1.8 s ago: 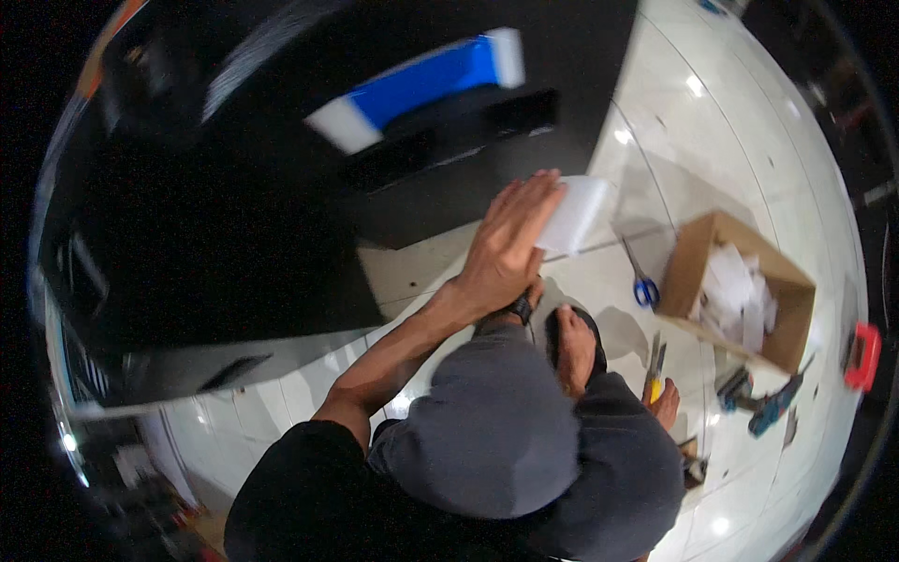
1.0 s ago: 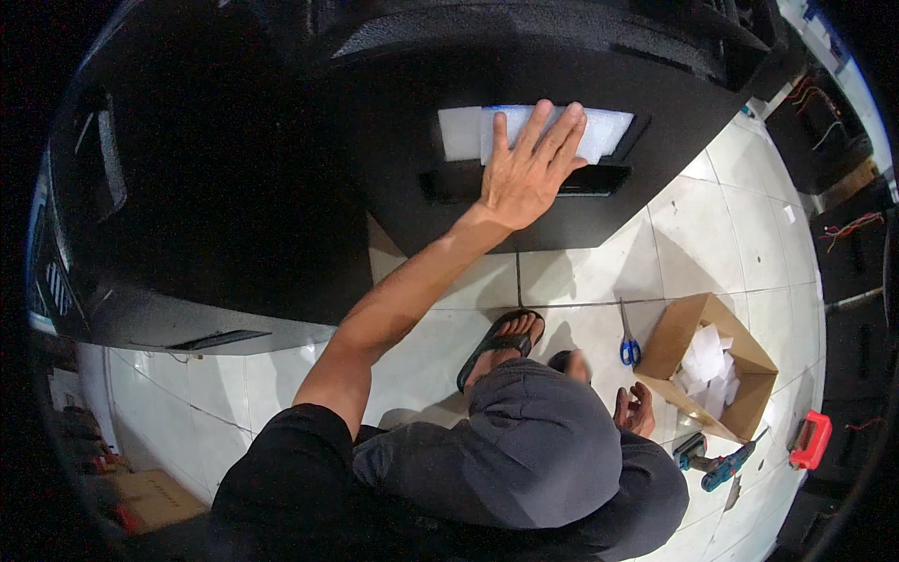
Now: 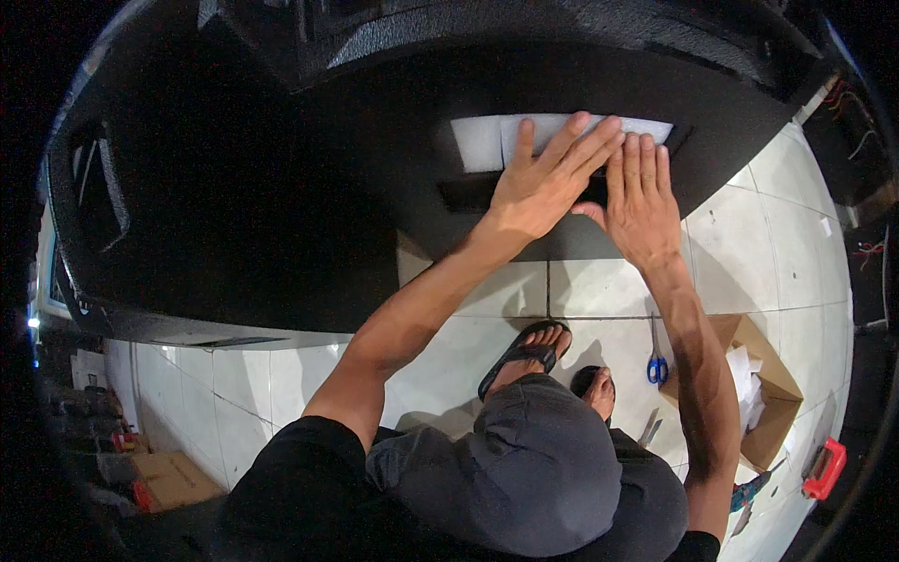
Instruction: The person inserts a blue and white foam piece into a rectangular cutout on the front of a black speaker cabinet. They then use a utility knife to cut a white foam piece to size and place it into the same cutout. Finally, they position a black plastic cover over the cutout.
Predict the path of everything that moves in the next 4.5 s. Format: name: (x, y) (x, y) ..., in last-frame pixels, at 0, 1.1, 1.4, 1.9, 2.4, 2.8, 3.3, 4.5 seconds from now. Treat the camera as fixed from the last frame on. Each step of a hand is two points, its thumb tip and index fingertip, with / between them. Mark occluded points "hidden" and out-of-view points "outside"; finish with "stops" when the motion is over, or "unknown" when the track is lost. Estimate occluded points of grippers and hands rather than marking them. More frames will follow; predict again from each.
white foam sheet: (584, 142) (600, 158) stops
black rectangular cover plate: hidden hidden (749, 38) (765, 78) (767, 89) (759, 99) (770, 103) hidden
left hand: (578, 180)/(608, 137) (586, 334)/(591, 347) (554, 313)/(560, 332) (505, 349)/(507, 346) (599, 241)/(626, 201) (680, 169)/(749, 94) (639, 139)/(708, 70) outside/(707, 64)

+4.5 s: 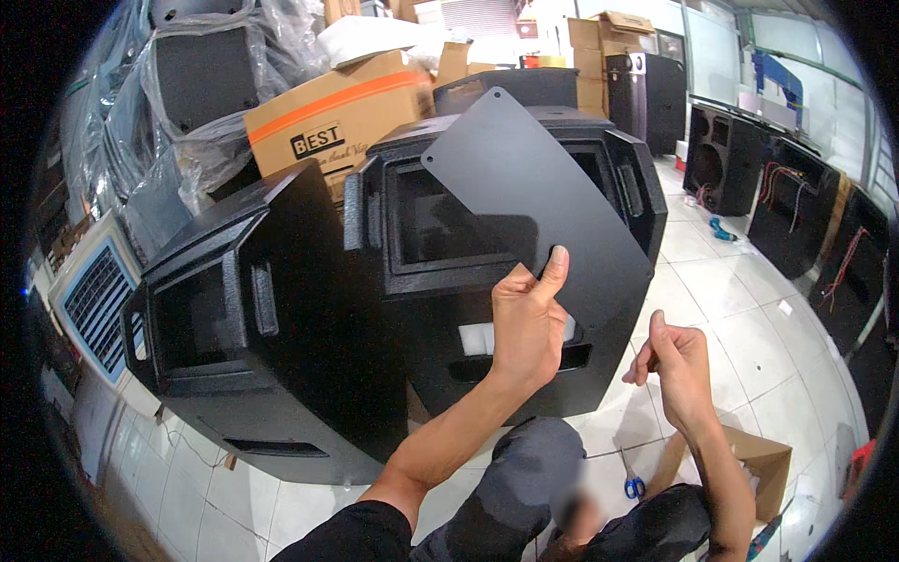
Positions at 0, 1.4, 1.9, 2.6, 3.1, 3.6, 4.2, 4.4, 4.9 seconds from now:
black rectangular cover plate: (541, 208) (589, 321) (569, 324) (625, 327) (627, 447) (617, 451) (615, 450) (618, 452) (629, 413)
left hand: (557, 249)/(541, 289) (529, 258)/(538, 241) (543, 266)/(561, 258) (560, 316)/(556, 295) (576, 425)/(586, 422) (517, 430)/(566, 424) (508, 439)/(558, 432) (526, 433)/(564, 432) (574, 344)/(594, 355)
right hand: (650, 317)/(638, 363) (635, 395)/(646, 364) (608, 381)/(624, 353) (687, 344)/(687, 346) (673, 473)/(674, 466) (697, 483)/(665, 476) (699, 492)/(665, 486) (701, 497)/(666, 487) (653, 451)/(664, 432)

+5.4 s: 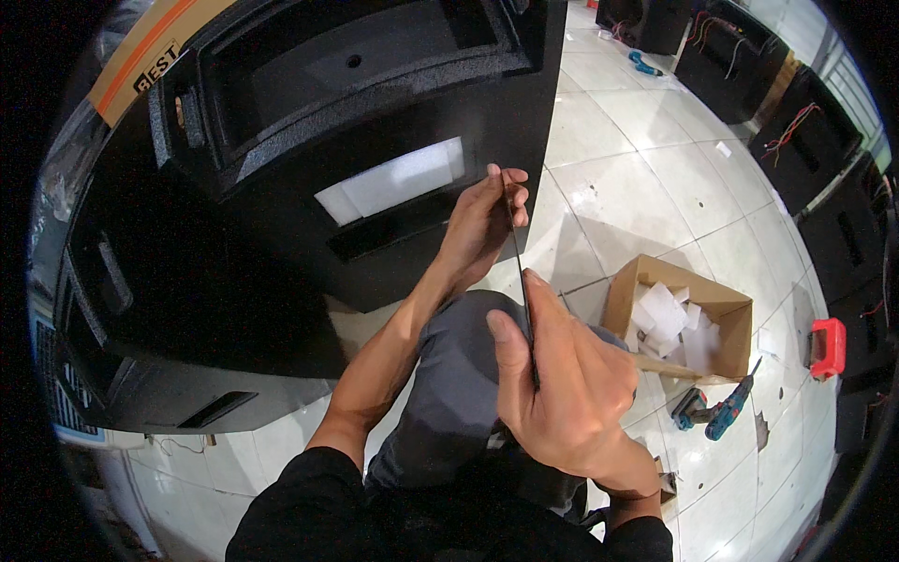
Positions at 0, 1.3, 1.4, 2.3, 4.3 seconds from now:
black rectangular cover plate: (520, 267) (559, 318) (562, 319) (575, 275) (512, 267)
left hand: (489, 165)/(526, 182) (394, 268)/(506, 287) (399, 276)/(505, 294) (480, 197)/(508, 202) (484, 186)/(517, 213)
right hand: (503, 316)/(534, 278) (653, 347)/(625, 336) (655, 350)/(626, 339) (647, 297)/(636, 302) (526, 315)/(548, 277)

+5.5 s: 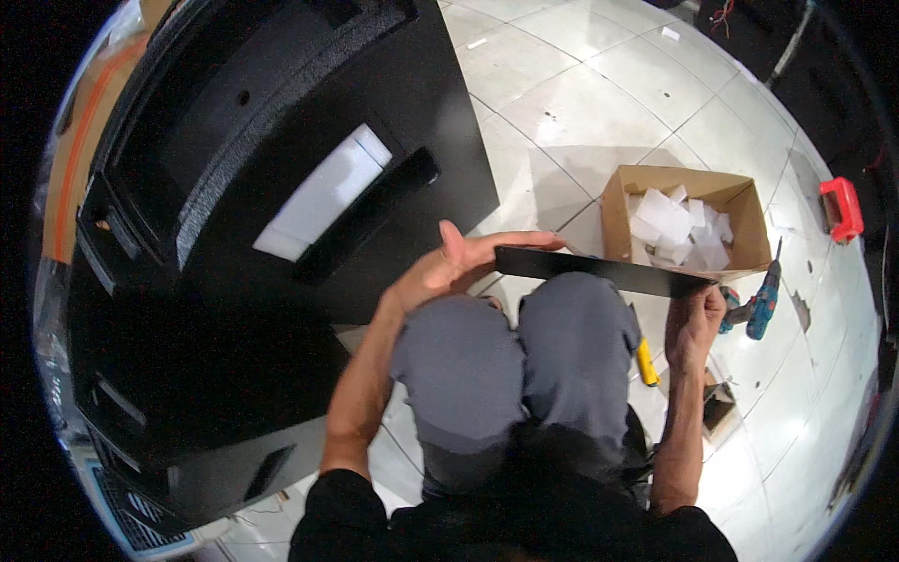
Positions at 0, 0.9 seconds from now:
black rectangular cover plate: (604, 271) (610, 296)
left hand: (439, 225)/(549, 240) (386, 259)/(542, 277)
right hand: (701, 291)/(682, 279) (705, 361)/(682, 349)

